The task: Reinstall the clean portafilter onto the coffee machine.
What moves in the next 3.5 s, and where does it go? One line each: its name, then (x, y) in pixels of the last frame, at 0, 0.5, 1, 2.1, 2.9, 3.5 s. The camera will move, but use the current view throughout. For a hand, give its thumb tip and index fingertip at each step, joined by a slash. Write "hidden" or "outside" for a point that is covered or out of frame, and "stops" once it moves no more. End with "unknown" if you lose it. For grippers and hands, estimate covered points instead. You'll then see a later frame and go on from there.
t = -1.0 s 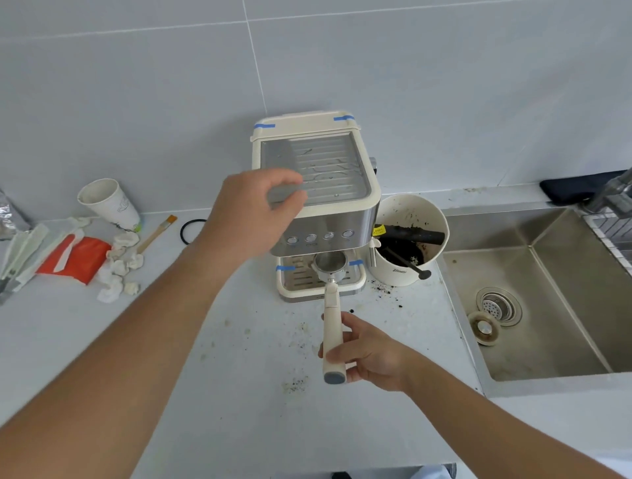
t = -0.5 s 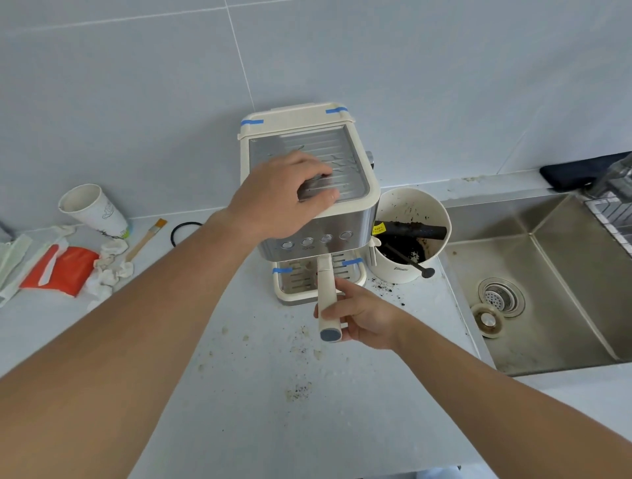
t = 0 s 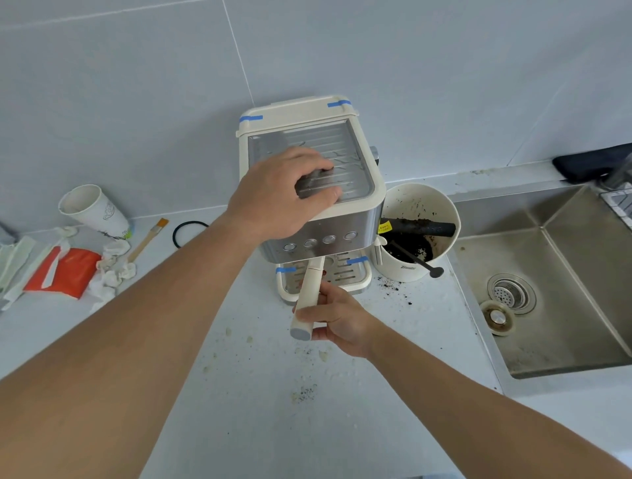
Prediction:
cream-handled portafilter: (311, 283) (300, 279) (279, 275) (268, 276) (305, 281) (329, 277)
right hand: (296, 319)/(295, 290) (278, 307)/(284, 279) (245, 291)/(265, 270) (236, 291)/(257, 270) (272, 309)/(286, 288) (314, 322)/(309, 287)

